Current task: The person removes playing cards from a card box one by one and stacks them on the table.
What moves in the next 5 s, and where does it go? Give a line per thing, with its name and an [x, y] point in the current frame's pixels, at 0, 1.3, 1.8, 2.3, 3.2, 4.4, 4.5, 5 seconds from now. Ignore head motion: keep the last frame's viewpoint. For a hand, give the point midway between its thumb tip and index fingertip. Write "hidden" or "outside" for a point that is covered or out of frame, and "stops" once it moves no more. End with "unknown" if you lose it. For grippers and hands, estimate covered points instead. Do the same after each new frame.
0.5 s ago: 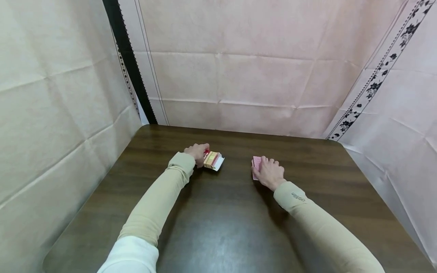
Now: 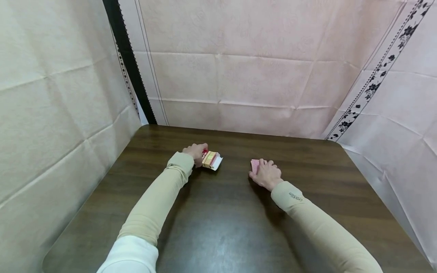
pink-backed playing card: hidden [226, 159] [225, 159] [227, 161] [257, 166] [261, 168] [261, 168] hidden
pink-backed playing card: hidden hidden hidden hidden hidden [227, 159] [227, 161] [240, 157]
right hand: [255, 168] [220, 169] [219, 166] [222, 165] [255, 166] [222, 167] [221, 166] [240, 160]

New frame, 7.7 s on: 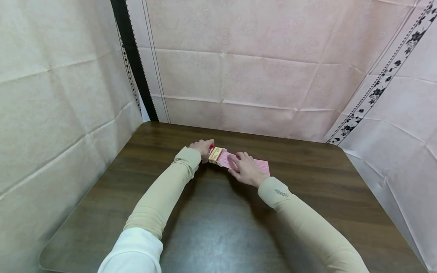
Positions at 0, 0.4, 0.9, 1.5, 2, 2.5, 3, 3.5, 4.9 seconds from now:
pink-backed playing card: [227, 160] [239, 160] [260, 163] [256, 165] [259, 167] [261, 168] [261, 168] [261, 168] hidden
pink-backed playing card: hidden hidden hidden hidden hidden [228, 159] [227, 159] [227, 161] [256, 166]
right hand: [227, 164] [238, 163] [257, 164] [255, 168] [247, 162] [224, 168] [222, 166] [227, 167] [256, 165]

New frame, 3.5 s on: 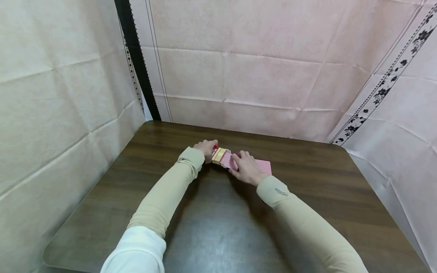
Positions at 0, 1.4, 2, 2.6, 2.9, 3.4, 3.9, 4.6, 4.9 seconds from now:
pink-backed playing card: [229, 160] [259, 166] [263, 168] [263, 168] [263, 168] [263, 168] hidden hidden hidden
pink-backed playing card: hidden hidden hidden [227, 157] [226, 157] [229, 160] [248, 162] [259, 168] [262, 169]
right hand: [229, 166] [258, 165] [229, 161] [224, 164] [223, 163] [228, 165] [246, 164] [258, 166] [256, 161]

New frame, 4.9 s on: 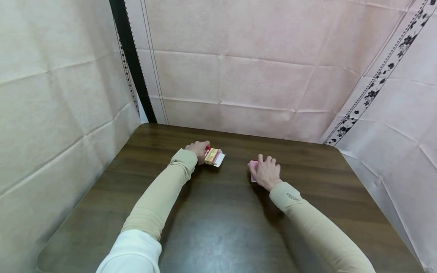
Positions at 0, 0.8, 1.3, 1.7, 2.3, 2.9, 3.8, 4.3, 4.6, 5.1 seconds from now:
pink-backed playing card: hidden [225, 159] [227, 161] [241, 159] [258, 166] [259, 166] [261, 167] [261, 167] [261, 167] hidden
pink-backed playing card: hidden hidden hidden hidden hidden hidden [227, 159] [228, 159] [231, 162] [257, 163]
right hand: [252, 161] [220, 168] [222, 164] [242, 161] [258, 165] [238, 160] [222, 165] [224, 165] [233, 168] [254, 164]

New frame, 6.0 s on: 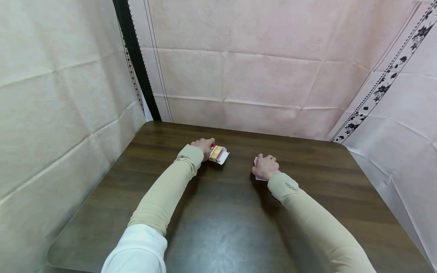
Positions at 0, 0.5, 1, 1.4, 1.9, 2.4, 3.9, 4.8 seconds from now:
pink-backed playing card: hidden hidden hidden [230, 158] [229, 158] [227, 159] [261, 163] [264, 167]
right hand: [256, 162] [254, 161] [227, 162] [226, 166] [225, 164] [226, 165] [260, 163] [228, 162]

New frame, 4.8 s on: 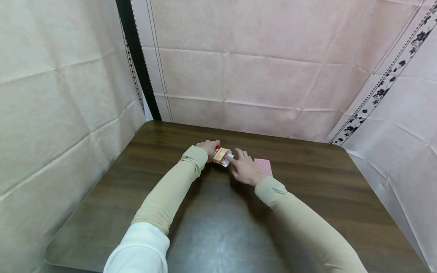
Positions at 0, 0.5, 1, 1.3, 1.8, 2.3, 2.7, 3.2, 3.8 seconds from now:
pink-backed playing card: hidden [230, 158] [228, 160] [226, 160] [235, 162] [261, 164] [259, 166] [259, 171] [259, 171]
left hand: [212, 154] [213, 154] [213, 154] [210, 154] [206, 154] [207, 154] [209, 154] [220, 153] [226, 157]
right hand: [228, 163] [225, 166] [223, 167] [225, 166] [238, 166] [259, 165] [258, 165] [255, 161] [254, 163]

